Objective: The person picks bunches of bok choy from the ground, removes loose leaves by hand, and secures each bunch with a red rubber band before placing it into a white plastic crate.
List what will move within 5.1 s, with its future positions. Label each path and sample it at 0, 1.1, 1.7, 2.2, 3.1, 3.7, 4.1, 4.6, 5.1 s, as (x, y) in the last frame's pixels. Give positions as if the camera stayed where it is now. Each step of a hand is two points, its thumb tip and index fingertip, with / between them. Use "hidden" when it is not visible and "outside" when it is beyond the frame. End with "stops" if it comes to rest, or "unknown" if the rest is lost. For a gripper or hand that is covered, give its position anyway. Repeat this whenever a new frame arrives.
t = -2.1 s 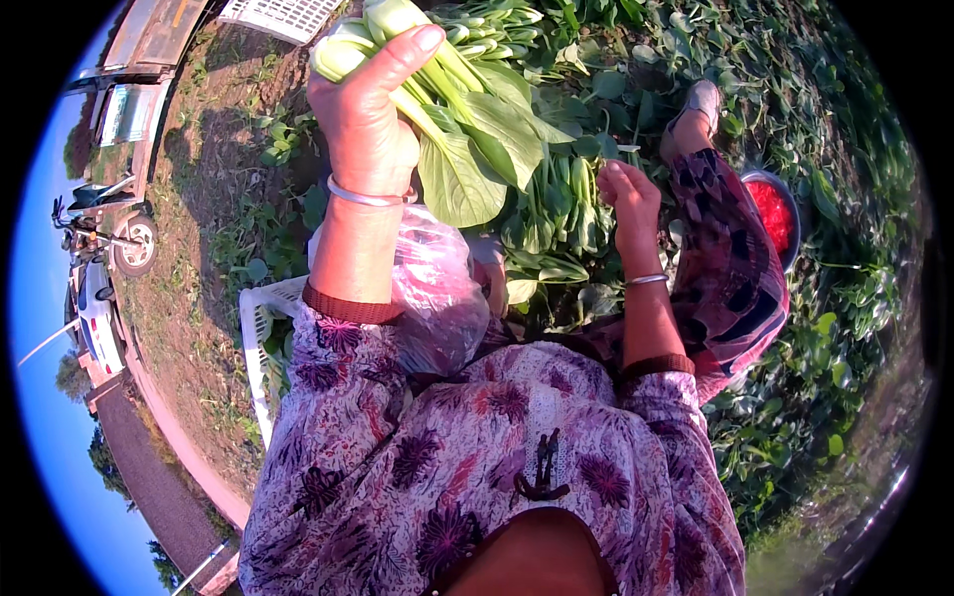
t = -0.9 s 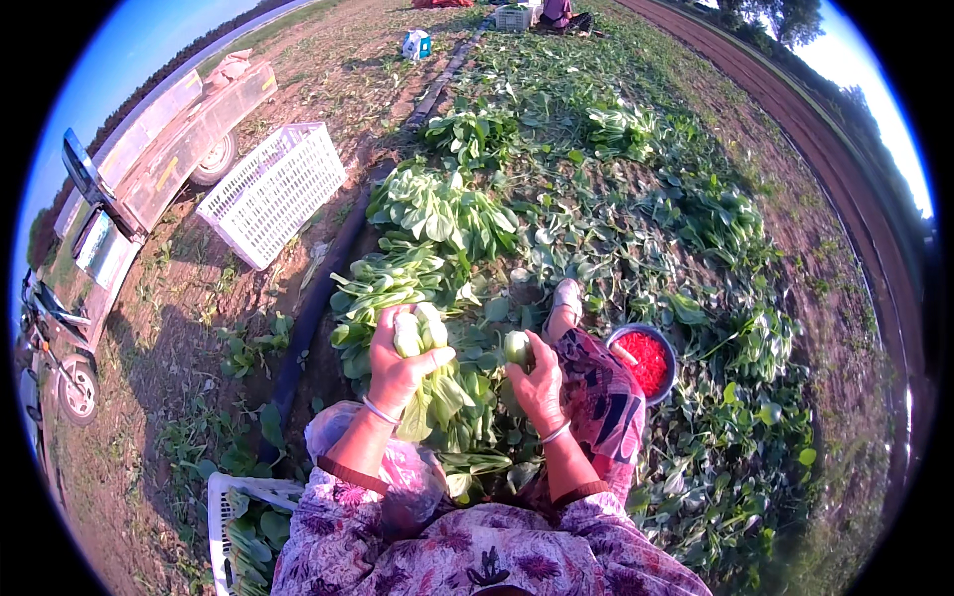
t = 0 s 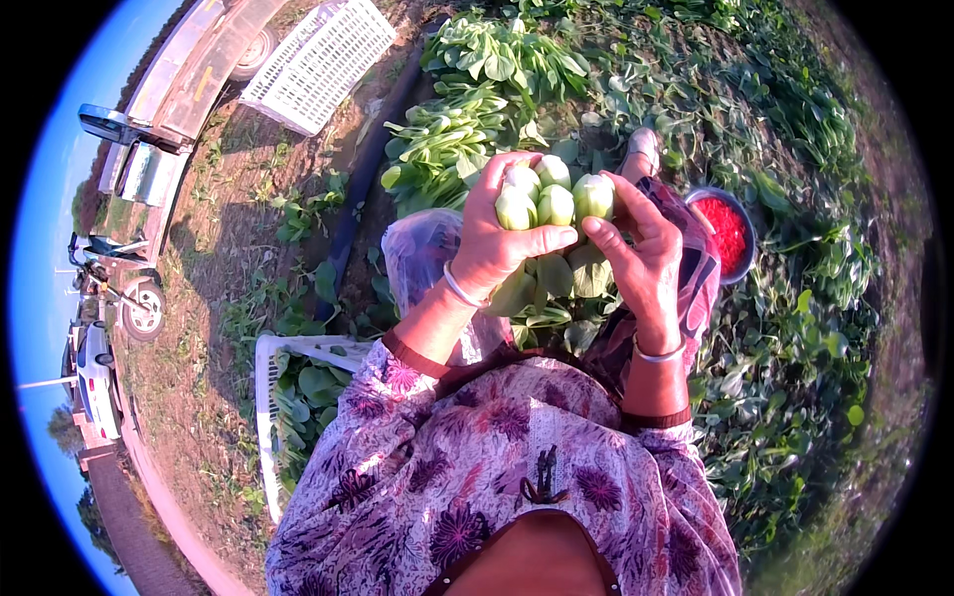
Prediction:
bunch of bok choy: (534, 221) (428, 196) (380, 276) (346, 307) (361, 303) (404, 267) (422, 258) (406, 262) (403, 261)
single bok choy: (592, 223) (481, 167) hidden hidden hidden hidden hidden hidden hidden
single bok choy: hidden hidden hidden hidden (544, 175) (438, 290) (443, 267) hidden hidden
left hand: (576, 240)/(544, 159) (450, 237)/(409, 134) (408, 291)/(360, 240) (381, 320)/(313, 276) (404, 322)/(326, 267) (429, 235)/(394, 192) (465, 273)/(409, 181) (440, 269)/(386, 202) (435, 269)/(379, 202)
right hand: (584, 222)/(601, 178) (462, 199)/(478, 155) (505, 200)/(501, 195) (544, 238)/(548, 237) (543, 175)/(557, 152) (439, 287)/(435, 260) (446, 272)/(452, 250) (657, 569)/(495, 569) (650, 570)/(503, 574)

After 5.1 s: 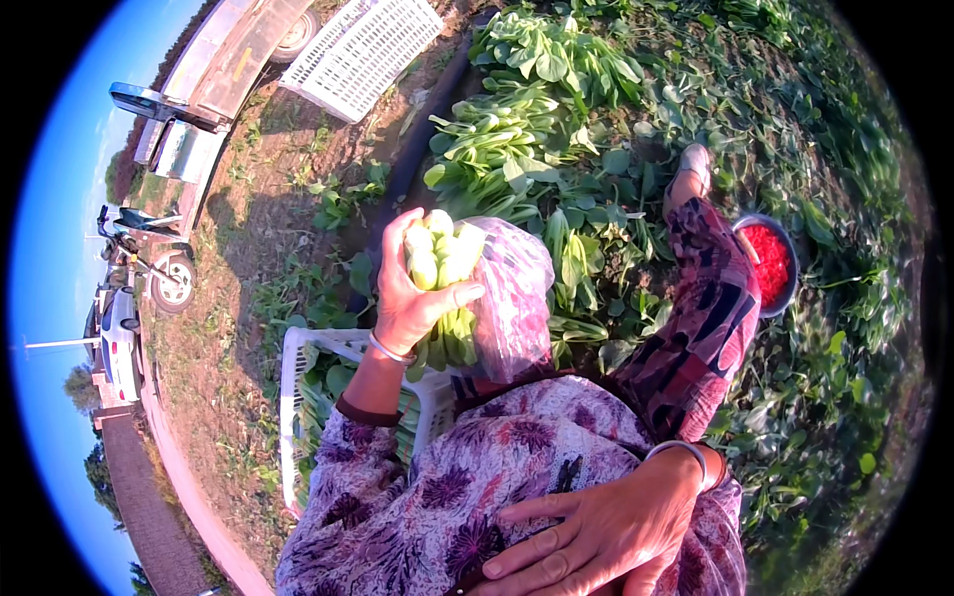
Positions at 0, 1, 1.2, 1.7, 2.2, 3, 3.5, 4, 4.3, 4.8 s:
bunch of bok choy: (444, 277) (449, 270) (455, 261) (443, 255) (442, 261) (428, 278) (397, 284) (380, 287) (387, 286) (427, 278)
single bok choy: hidden hidden hidden hidden hidden hidden hidden (580, 238) (582, 227) (524, 331)
left hand: (477, 290)/(422, 211) (485, 290)/(428, 214) (490, 289)/(432, 214) (483, 288)/(422, 216) (482, 292)/(421, 220) (468, 303)/(406, 228) (448, 323)/(370, 250) (431, 320)/(355, 255) (433, 315)/(358, 254) (454, 286)/(411, 214)
right hand: outside (664, 573)/(566, 559) (673, 570)/(574, 559) (680, 562)/(581, 558) (684, 559)/(589, 561) (671, 238)/(625, 217) (575, 231)/(580, 235) (571, 236)/(581, 226) (581, 218)/(597, 207) (535, 282)/(534, 258)

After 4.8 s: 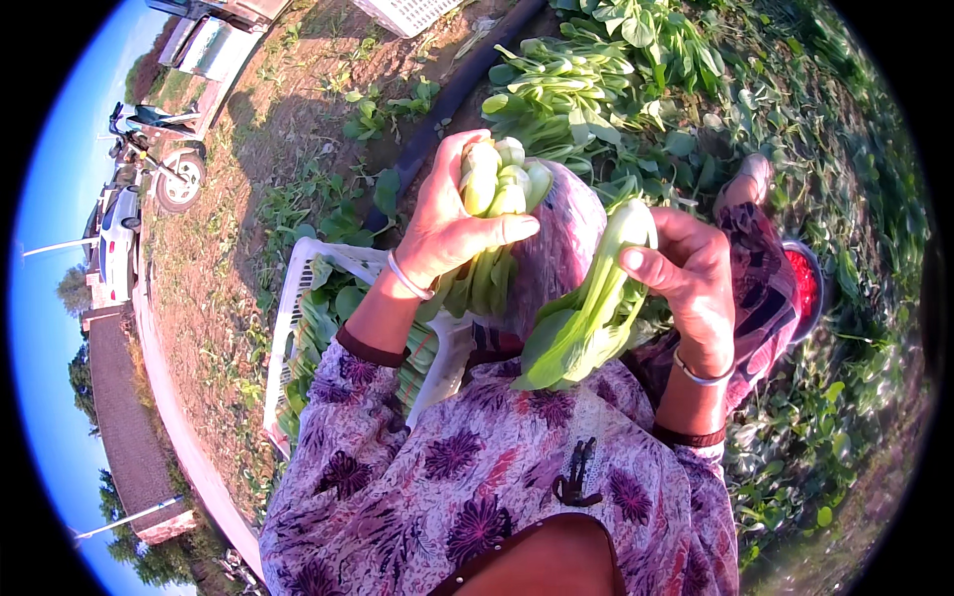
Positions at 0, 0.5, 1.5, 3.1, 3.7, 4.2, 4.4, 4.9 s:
bunch of bok choy: (495, 212) (508, 228) (452, 211) (488, 218) (557, 220) (556, 225) (564, 228) (560, 221)
single bok choy: (599, 298) (540, 253) hidden hidden hidden hidden hidden hidden
single bok choy: hidden hidden hidden (650, 242) (604, 275) (605, 269) (603, 265) hidden
left hand: (527, 227)/(489, 135) (563, 225)/(507, 121) (493, 257)/(433, 163) (521, 245)/(474, 140) (587, 219)/(559, 126) (597, 219)/(574, 127) (599, 224)/(580, 128) (582, 216)/(569, 130)
right hand: (628, 249)/(625, 221) (546, 241)/(556, 205) (631, 235)/(630, 238) (675, 179)/(669, 182) (634, 224)/(629, 222) (617, 218)/(620, 210) (616, 217)/(620, 203) (609, 217)/(607, 209)

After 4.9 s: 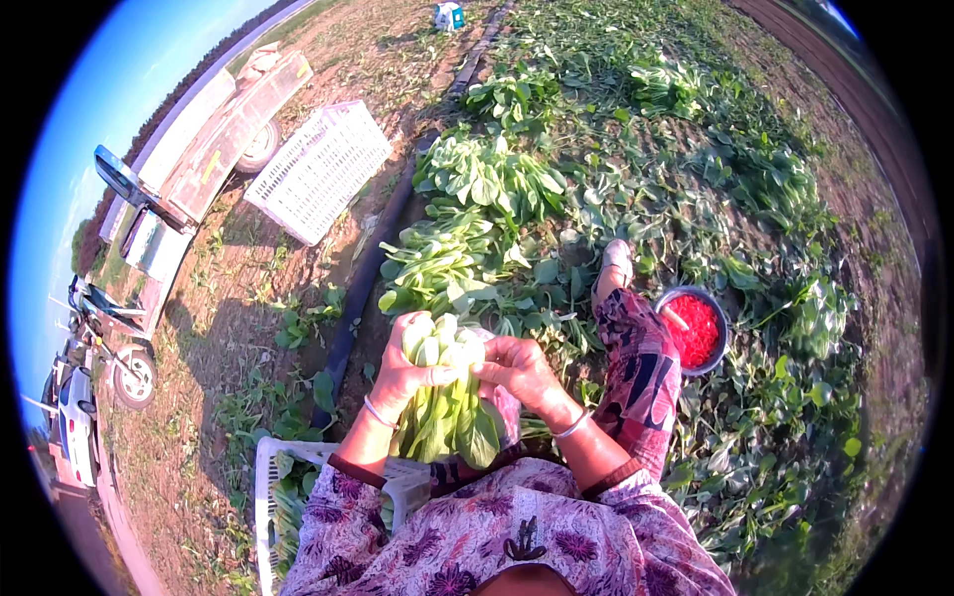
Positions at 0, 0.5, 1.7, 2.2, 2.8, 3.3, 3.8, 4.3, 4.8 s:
bunch of bok choy: (443, 381) (446, 387) (411, 379) (383, 384) (363, 398) (359, 398) (377, 388) (411, 371) (412, 388)
single bok choy: hidden hidden hidden hidden (479, 367) (478, 354) (497, 332) (423, 437) (435, 410)
left hand: (452, 373)/(431, 313) (459, 380)/(437, 319) (438, 386)/(403, 328) (410, 399)/(362, 344) (395, 434)/(334, 370) (391, 430)/(334, 371) (402, 407)/(359, 352) (431, 378)/(390, 321) (446, 402)/(391, 323)
right hand: (476, 365)/(476, 360) (475, 371)/(466, 336) (449, 369)/(444, 346) (529, 326)/(529, 322) (476, 367)/(484, 357) (473, 354)/(486, 343) (533, 305)/(535, 284) (447, 412)/(439, 399) (426, 402)/(441, 386)

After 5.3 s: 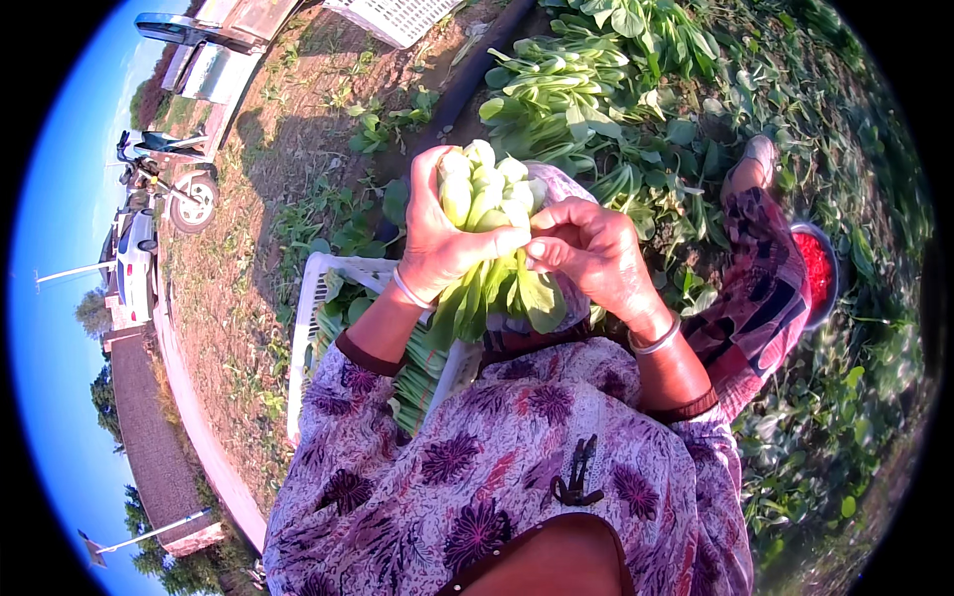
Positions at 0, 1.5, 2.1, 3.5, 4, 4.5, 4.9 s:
bunch of bok choy: (492, 226) (421, 238) (457, 222) (520, 224) (518, 227) (527, 216) (528, 216)
single bok choy: hidden (523, 209) (610, 154) hidden hidden hidden hidden
left hand: (521, 235)/(465, 150) (434, 303)/(410, 215) (484, 254)/(426, 160) (556, 241)/(497, 125) (545, 234)/(489, 129) (557, 230)/(507, 124) (559, 226)/(516, 119)
right hand: (544, 228)/(552, 218) (551, 226)/(542, 210) (629, 152)/(640, 133) (551, 225)/(552, 204) (570, 203)/(558, 213) (624, 187)/(635, 141) (572, 216)/(584, 177)

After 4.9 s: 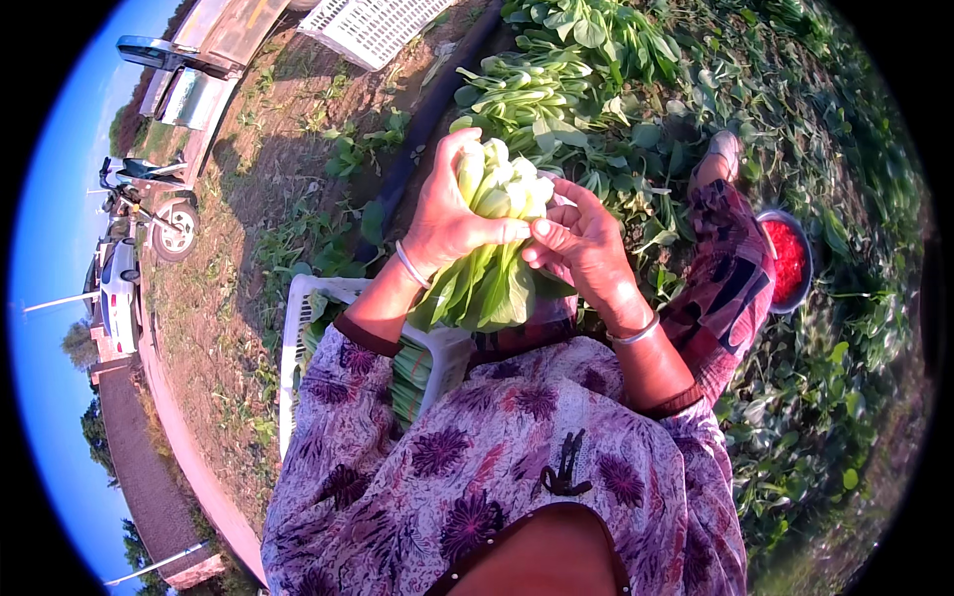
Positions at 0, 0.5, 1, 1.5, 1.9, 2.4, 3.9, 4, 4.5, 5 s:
bunch of bok choy: (495, 223) (487, 227) (491, 224) (495, 219) (483, 193) (544, 211) (577, 197) (581, 197) (553, 211) (588, 210)
bowl of red rubber bands: (784, 261) (784, 261) (784, 261) (784, 261) (784, 261) (784, 261) (725, 351) stops
left hand: (522, 229)/(479, 135) (510, 234)/(470, 134) (526, 237)/(476, 134) (523, 236)/(480, 142) (501, 243)/(465, 130) (572, 231)/(546, 151) (590, 222)/(572, 144) (593, 222)/(575, 142) (571, 227)/(550, 148) (604, 206)/(603, 155)
right hand: (535, 220)/(546, 185) (527, 244)/(530, 223) (530, 232)/(540, 220) (535, 221)/(534, 186) (512, 234)/(511, 179) (549, 217)/(574, 147) (720, 393)/(719, 394) (720, 398)/(720, 398) (717, 379)/(720, 379) (719, 378)/(726, 378)

